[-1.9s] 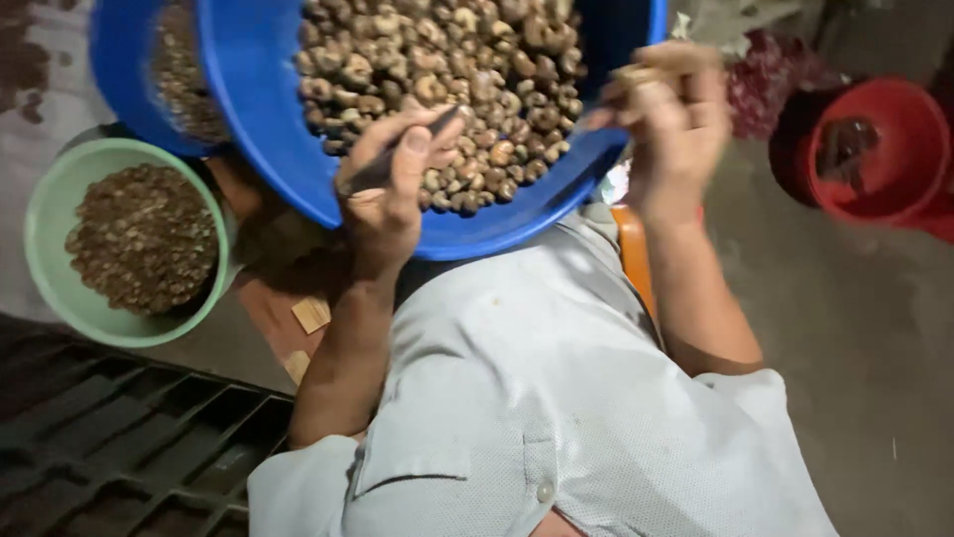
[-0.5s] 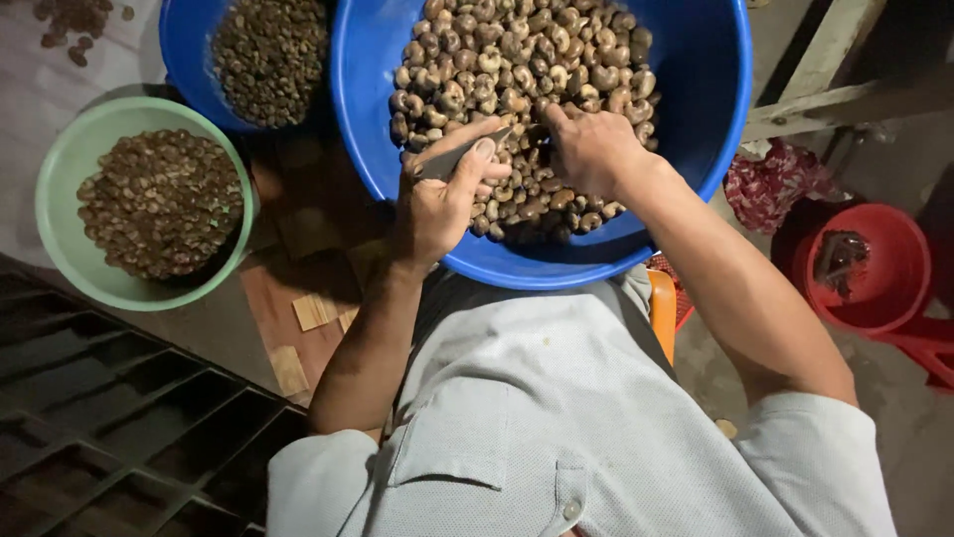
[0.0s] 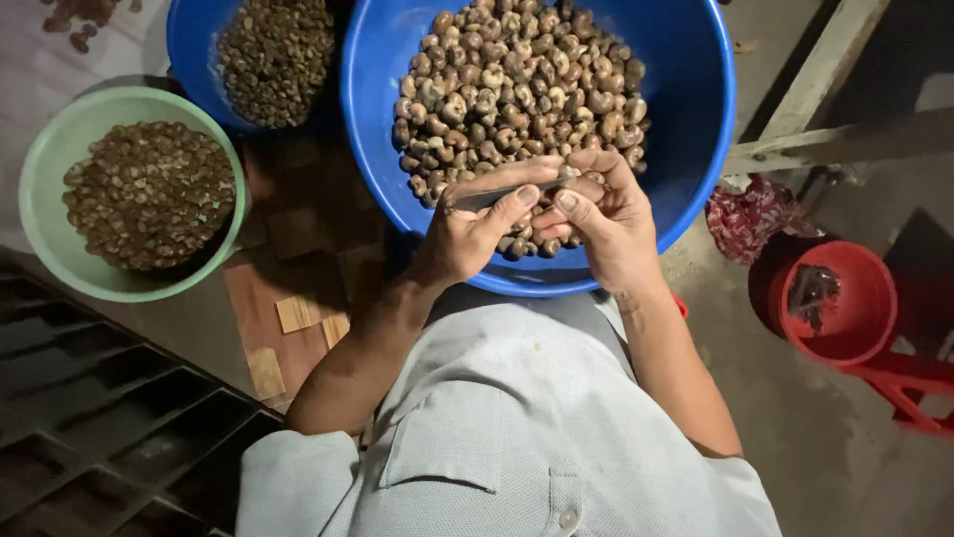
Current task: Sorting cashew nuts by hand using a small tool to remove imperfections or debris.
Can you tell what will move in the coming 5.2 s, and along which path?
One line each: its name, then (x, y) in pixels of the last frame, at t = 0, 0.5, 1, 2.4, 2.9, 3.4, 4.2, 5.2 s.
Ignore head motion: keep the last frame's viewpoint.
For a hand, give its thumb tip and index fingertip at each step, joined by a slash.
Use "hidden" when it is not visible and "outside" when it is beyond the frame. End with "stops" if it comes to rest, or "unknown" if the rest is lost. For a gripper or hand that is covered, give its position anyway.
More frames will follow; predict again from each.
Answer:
small dark knife: (495, 195) (486, 201) (495, 209) (488, 198) (487, 203) (486, 192) (487, 180) (475, 174)
left hand: (538, 188)/(553, 167) (529, 196)/(548, 175) (539, 199)/(554, 179) (535, 189)/(552, 177) (534, 197)/(553, 185) (525, 184)/(543, 171) (517, 172)/(535, 158) (510, 156)/(525, 138)
right hand: (563, 197)/(570, 165) (561, 204)/(570, 168) (565, 196)/(568, 179) (559, 197)/(570, 164) (546, 203)/(562, 168) (715, 200)/(733, 184) (700, 251)/(721, 246) (538, 174)/(548, 149)

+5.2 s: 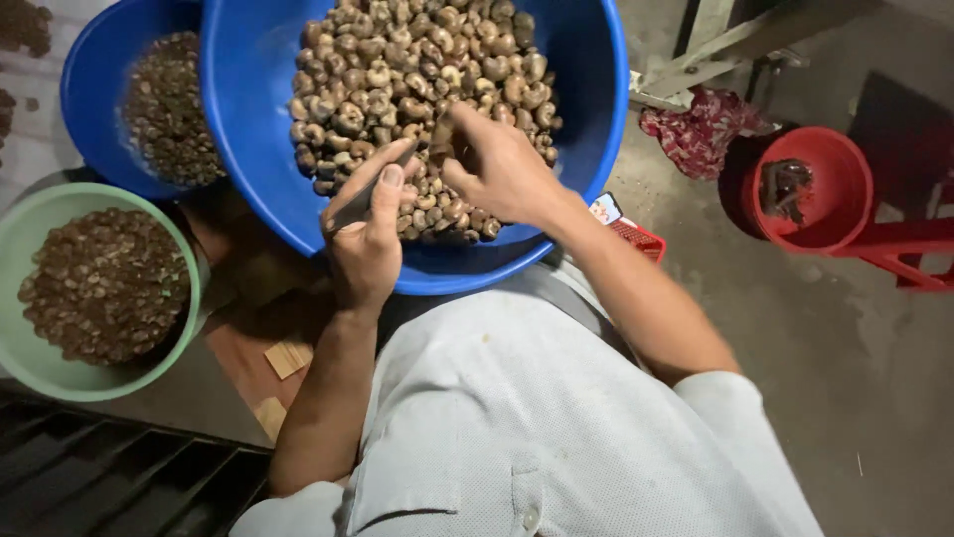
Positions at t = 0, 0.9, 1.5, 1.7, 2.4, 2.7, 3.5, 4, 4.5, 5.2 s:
small dark knife: (367, 194) (389, 213) (393, 214) (392, 218) (397, 221) (394, 211) (395, 204) (387, 208) stops
cashew nut: hidden (458, 173) (466, 171) (462, 173) (465, 174) (477, 169) hidden hidden hidden hidden
left hand: (394, 166)/(406, 142) (423, 191)/(436, 165) (427, 191)/(438, 170) (431, 190)/(444, 168) (437, 193)/(448, 172) (430, 194)/(441, 170) (430, 185)/(439, 164) (421, 186)/(436, 162) (419, 187)/(436, 165) (418, 182)/(427, 161)
right hand: (447, 168)/(447, 140) (459, 191)/(456, 158) (467, 185)/(458, 152) (461, 184)/(454, 148) (461, 191)/(454, 152) (474, 185)/(473, 152) (646, 229)/(649, 225) (518, 130)/(524, 126) (474, 147)/(465, 134) (462, 174)/(454, 142)

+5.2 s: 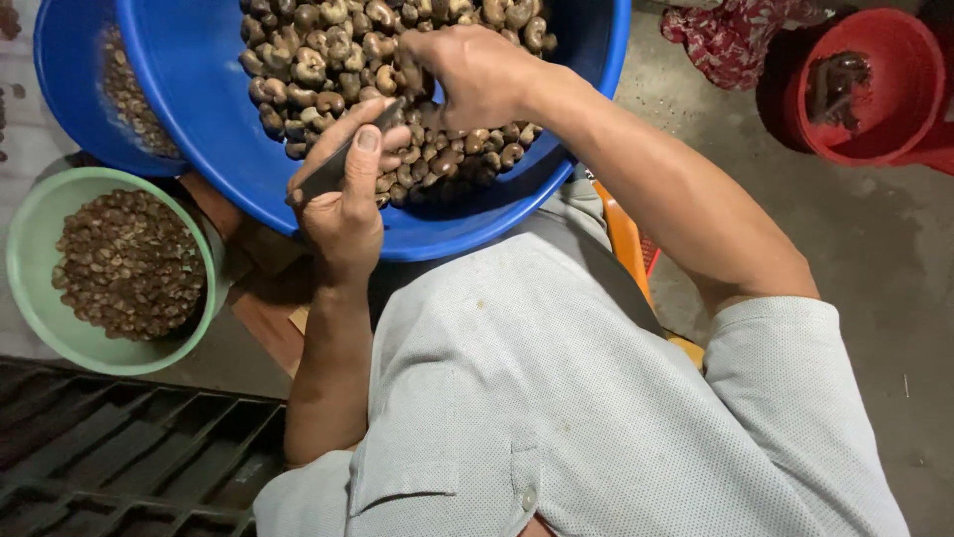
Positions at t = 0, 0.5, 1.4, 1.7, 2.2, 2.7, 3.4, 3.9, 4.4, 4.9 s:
small dark knife: (337, 164) (349, 170) (345, 184) (337, 181) (354, 187) (340, 183) (345, 183) (360, 175) (367, 173) (356, 174)
cashew nut: hidden (417, 110) (431, 125) (428, 118) (433, 118) (433, 119) (443, 120) hidden hidden hidden
left hand: (367, 134)/(379, 106) (380, 146)/(398, 118) (385, 152)/(407, 126) (380, 149)/(396, 119) (395, 158)/(416, 131) (386, 149)/(399, 120) (386, 149)/(404, 124) (399, 149)/(420, 128) (408, 144)/(424, 122) (392, 143)/(413, 119)
right hand: (436, 115)/(423, 78) (422, 121)/(427, 103) (434, 139)/(439, 111) (437, 135)/(431, 110) (446, 123)/(437, 104) (443, 131)/(433, 92) (452, 131)/(446, 92) (681, 122)/(691, 117) (693, 115)/(699, 104) (479, 32)/(472, 6)

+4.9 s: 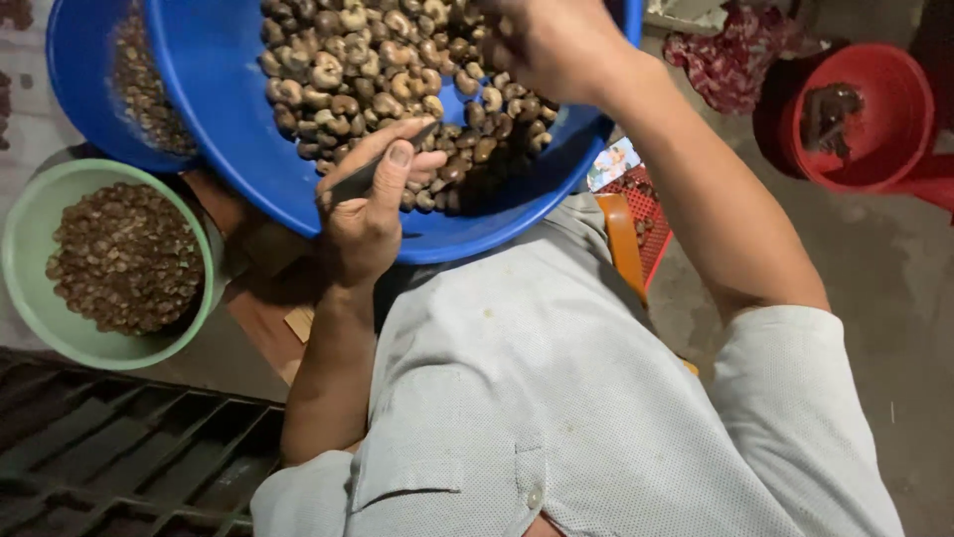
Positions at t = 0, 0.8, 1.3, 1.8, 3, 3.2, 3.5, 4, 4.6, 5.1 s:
small dark knife: (365, 175) (350, 175) (356, 189) (360, 196) (349, 193) (363, 197) (371, 192) (370, 195) (354, 180) (352, 170)
cashew nut: hidden (439, 100) (439, 124) (440, 129) (433, 128) (439, 126) (442, 124) (440, 122) hidden hidden
left hand: (402, 146)/(423, 124) (378, 147)/(399, 116) (393, 153)/(408, 122) (397, 155)/(413, 123) (395, 163)/(407, 126) (406, 164)/(415, 129) (405, 165)/(417, 128) (403, 170)/(418, 137) (389, 149)/(406, 125) (391, 137)/(409, 116)
right hand: (488, 44)/(483, 19) (451, 105)/(445, 77) (450, 143)/(453, 94) (446, 148)/(443, 94) (448, 141)/(429, 122) (448, 138)/(425, 125) (448, 141)/(423, 124) (453, 141)/(429, 132) (574, 98)/(571, 88) (625, 209)/(632, 218)

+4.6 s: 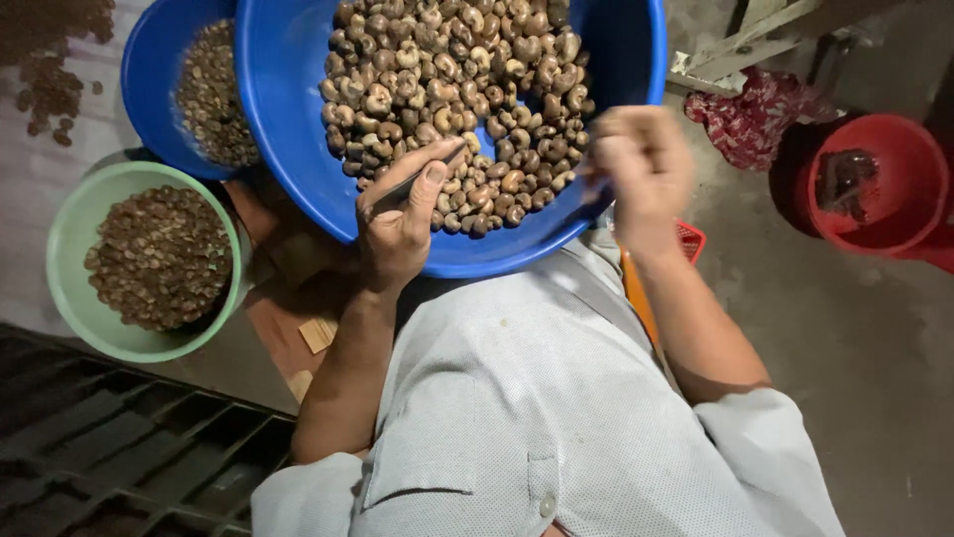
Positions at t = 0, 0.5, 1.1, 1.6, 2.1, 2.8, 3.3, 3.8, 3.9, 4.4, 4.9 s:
small dark knife: (405, 188) (405, 180) (392, 179) (363, 164) (368, 143) (451, 191) (446, 187) (417, 195) stops
cashew nut: hidden hidden hidden hidden hidden (519, 135) (512, 146) (500, 157) (495, 160) (490, 168) (491, 156)
left hand: (440, 164)/(456, 145) (442, 154)/(460, 138) (413, 153)/(443, 142) (393, 140)/(405, 122) (385, 118)/(399, 96) (485, 178)/(499, 152) (480, 173)/(495, 155) (467, 173)/(479, 155) (461, 167)/(473, 149) stops
right hand: (605, 135)/(603, 126) (642, 248)/(649, 258) (724, 87)/(719, 79) (458, 132)/(436, 100) (453, 117)/(448, 96) (534, 144)/(522, 120) (520, 160)/(507, 126) (503, 174)/(492, 132) (499, 174)/(487, 130) (490, 176)/(481, 137) (492, 167)/(480, 143)

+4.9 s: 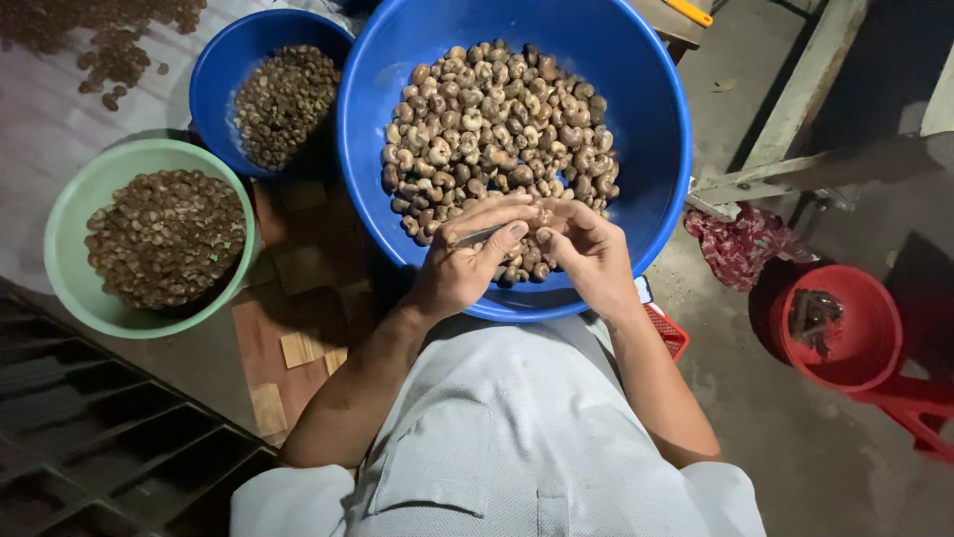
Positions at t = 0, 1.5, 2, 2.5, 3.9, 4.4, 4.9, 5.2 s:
cashew nut: hidden hidden hidden (531, 212) (553, 217) (710, 226) hidden hidden
left hand: (523, 221)/(536, 207) (529, 226)/(540, 207) (508, 209)/(518, 193) (503, 207)/(517, 192) (530, 235)/(544, 215) (525, 227)/(536, 216) (533, 219)/(544, 205) (537, 220)/(548, 209)
right hand: (541, 230)/(535, 207) (557, 217)/(552, 196) (517, 272)/(506, 255) (534, 223)/(525, 206) (548, 232)/(549, 205) (698, 233)/(711, 218) (661, 317)/(668, 317) (723, 201)/(723, 190)

